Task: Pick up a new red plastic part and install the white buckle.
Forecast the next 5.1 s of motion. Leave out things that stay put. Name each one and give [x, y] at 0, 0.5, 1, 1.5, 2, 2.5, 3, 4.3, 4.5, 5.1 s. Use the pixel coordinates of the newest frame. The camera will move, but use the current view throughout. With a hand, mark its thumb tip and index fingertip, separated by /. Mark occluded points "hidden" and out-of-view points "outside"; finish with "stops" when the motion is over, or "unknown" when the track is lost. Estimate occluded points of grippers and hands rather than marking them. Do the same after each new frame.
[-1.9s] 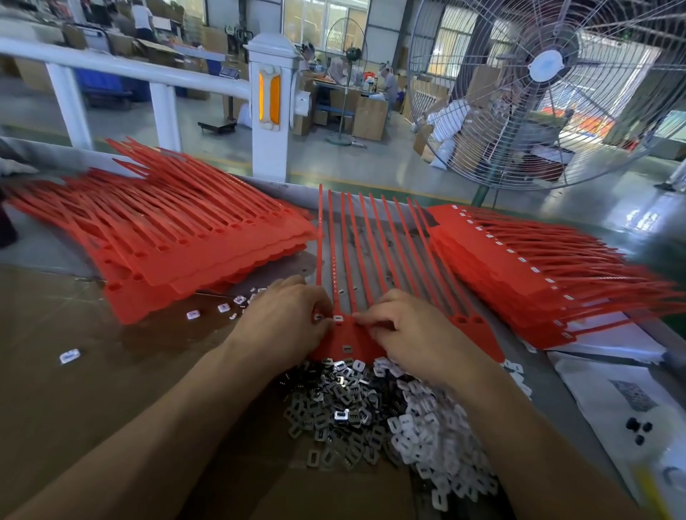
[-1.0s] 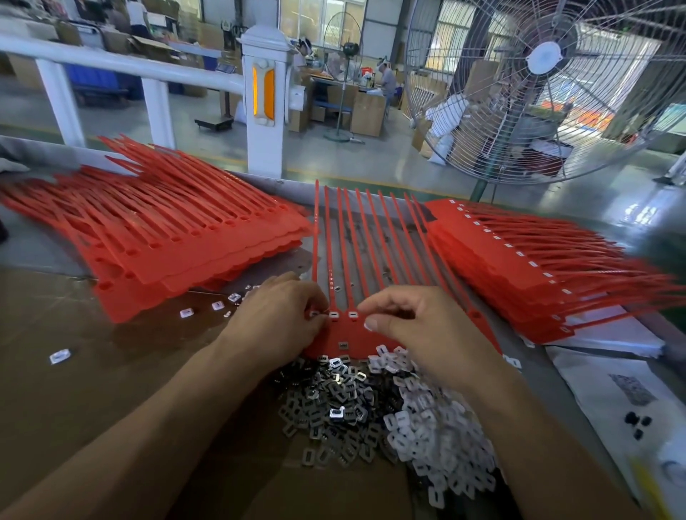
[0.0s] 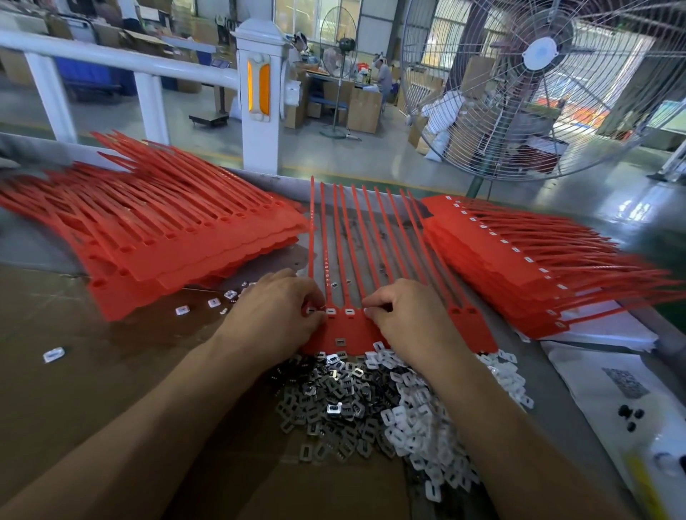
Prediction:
right hand: [368, 304]/[360, 298] [384, 308]/[365, 301] [388, 312]/[362, 305] [381, 314]/[373, 315] [373, 341]/[382, 343] [394, 302]/[394, 300] [394, 297]/[386, 290] [388, 298]/[388, 303] [397, 306]/[385, 306] [401, 317]/[380, 314]

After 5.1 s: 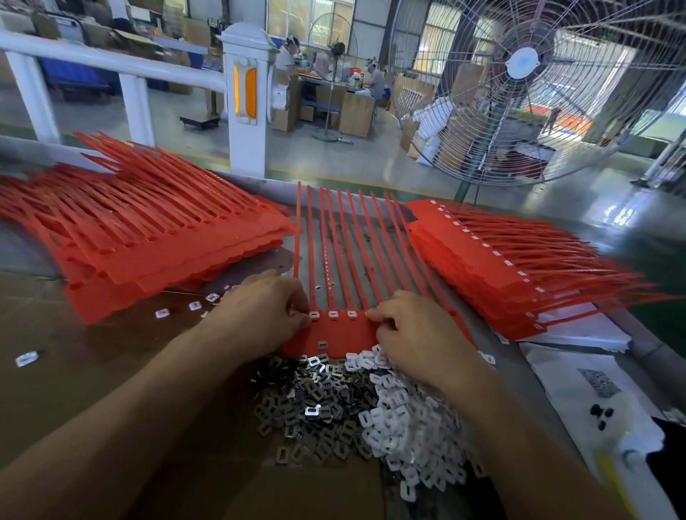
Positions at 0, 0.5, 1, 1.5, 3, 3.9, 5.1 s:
small white buckle: hidden [377, 351] [388, 323] [398, 296] [384, 315] hidden [386, 314]
small white buckle: hidden hidden hidden hidden hidden [361, 352] [407, 306]
right hand: [383, 320]/[363, 317] [374, 350]/[375, 346] [390, 315]/[387, 319] [400, 292]/[396, 296] [404, 320]/[381, 326] [357, 352]/[357, 347] [406, 306]/[401, 299]

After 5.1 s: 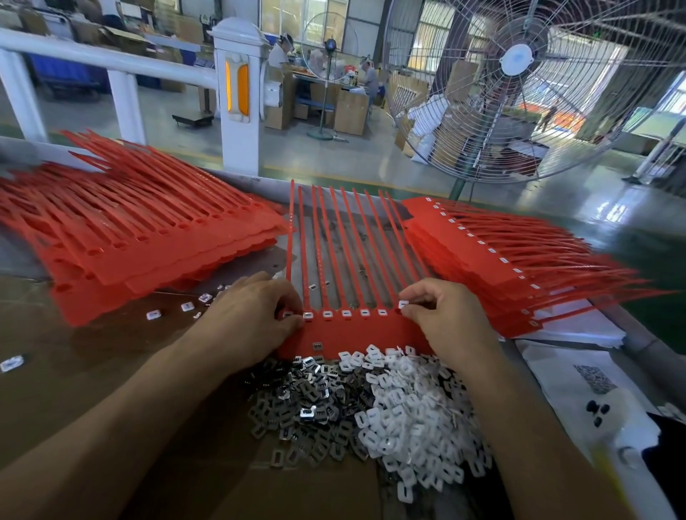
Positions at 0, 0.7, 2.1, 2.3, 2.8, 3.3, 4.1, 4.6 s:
small white buckle: hidden hidden [397, 349] [401, 340] [421, 304] [416, 307] [413, 313] [414, 314]
right hand: [402, 305]/[397, 298] [404, 311]/[391, 298] [391, 342]/[400, 352] [399, 330]/[402, 344] [423, 302]/[420, 304] [421, 301]/[414, 297] [422, 308]/[409, 307] [429, 312]/[412, 306]

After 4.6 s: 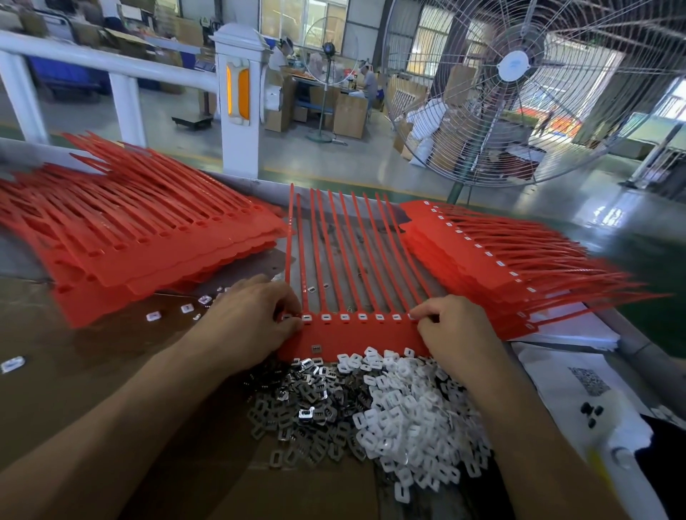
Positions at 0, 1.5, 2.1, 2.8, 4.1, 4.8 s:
right hand: [427, 314]/[410, 309] [433, 308]/[430, 307] [431, 305]/[424, 306] [443, 327]/[423, 316] [398, 334]/[395, 339] [403, 334]/[407, 334]

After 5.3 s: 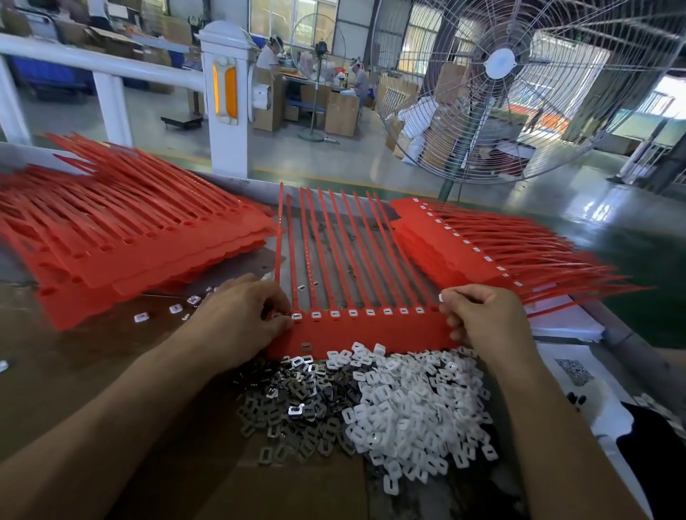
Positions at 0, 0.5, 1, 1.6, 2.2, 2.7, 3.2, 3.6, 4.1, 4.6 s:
red plastic seal strip: [357, 312] [357, 313] [357, 313] [357, 313] [356, 312] [359, 311] [354, 304] [360, 300] [367, 278] [401, 247]
small white buckle: [315, 314] [315, 314] [315, 314] [315, 314] [315, 314] [319, 309] [312, 305] [325, 303] [321, 276] [353, 237]
small white buckle: [334, 313] [334, 313] [334, 313] [334, 313] [333, 313] [337, 310] [330, 306] [344, 301] [341, 278] [372, 241]
small white buckle: [353, 312] [353, 312] [353, 312] [353, 312] [352, 313] [354, 311] [348, 303] [362, 298] [359, 278] [391, 244]
small white buckle: [370, 312] [370, 312] [370, 312] [370, 312] [369, 311] [371, 310] [366, 301] [381, 294] [378, 276] [410, 248]
small white buckle: [387, 311] [387, 311] [387, 311] [387, 311] [387, 310] [390, 307] [385, 296] [398, 288] [397, 274] [430, 252]
small white buckle: [403, 311] [403, 311] [403, 311] [403, 311] [403, 308] [407, 301] [402, 291] [415, 281] [417, 271] [449, 255]
small white buckle: [419, 310] [419, 310] [419, 310] [419, 310] [420, 306] [425, 295] [421, 285] [427, 278] [435, 268] [471, 257]
small white buckle: [441, 297] [435, 309] [432, 310] [433, 310] [437, 299] [442, 287] [439, 278] [434, 274] [457, 263] [493, 258]
left hand: [295, 317]/[290, 308] [296, 318]/[291, 310] [295, 318]/[290, 309] [294, 317]/[290, 308] [298, 316]/[293, 303] [299, 312]/[297, 300] [308, 322]/[295, 293] [290, 296]/[289, 288] [294, 284]/[304, 260] [301, 297]/[319, 260]
right hand: [445, 293]/[440, 295] [439, 297]/[435, 310] [432, 303]/[430, 305] [442, 314]/[428, 319] [436, 298]/[443, 300] [425, 293]/[423, 286] [422, 283]/[419, 278] [421, 279]/[418, 276] [442, 269]/[439, 257] [479, 257]/[478, 253]

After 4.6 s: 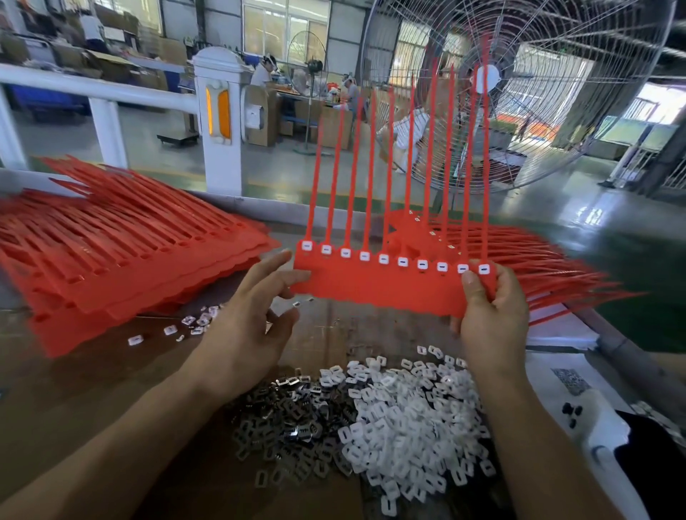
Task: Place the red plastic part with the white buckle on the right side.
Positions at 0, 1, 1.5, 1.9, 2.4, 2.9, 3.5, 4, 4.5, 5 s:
red plastic seal strip: [393, 261] [476, 256] stops
red plastic seal strip: [161, 252] [161, 252] [161, 252] [159, 252] [158, 247] [181, 242] [311, 260] [335, 313] [333, 318] [334, 319]
left hand: [295, 314]/[312, 277] [268, 288]/[269, 266] [226, 277]/[225, 270] [186, 248]/[214, 263] [184, 235]/[210, 254] [233, 258]/[262, 262] [301, 286]/[307, 279] [265, 305]/[257, 298] [265, 313]/[256, 306] [262, 314]/[258, 304]
right hand: [470, 269]/[470, 265] [462, 279]/[452, 299] [412, 290]/[403, 307] [410, 294]/[402, 312] [407, 297]/[400, 315] [407, 296]/[399, 315] [405, 287]/[398, 285] [410, 310]/[411, 309] [377, 326]/[378, 325] [275, 424]/[270, 384]

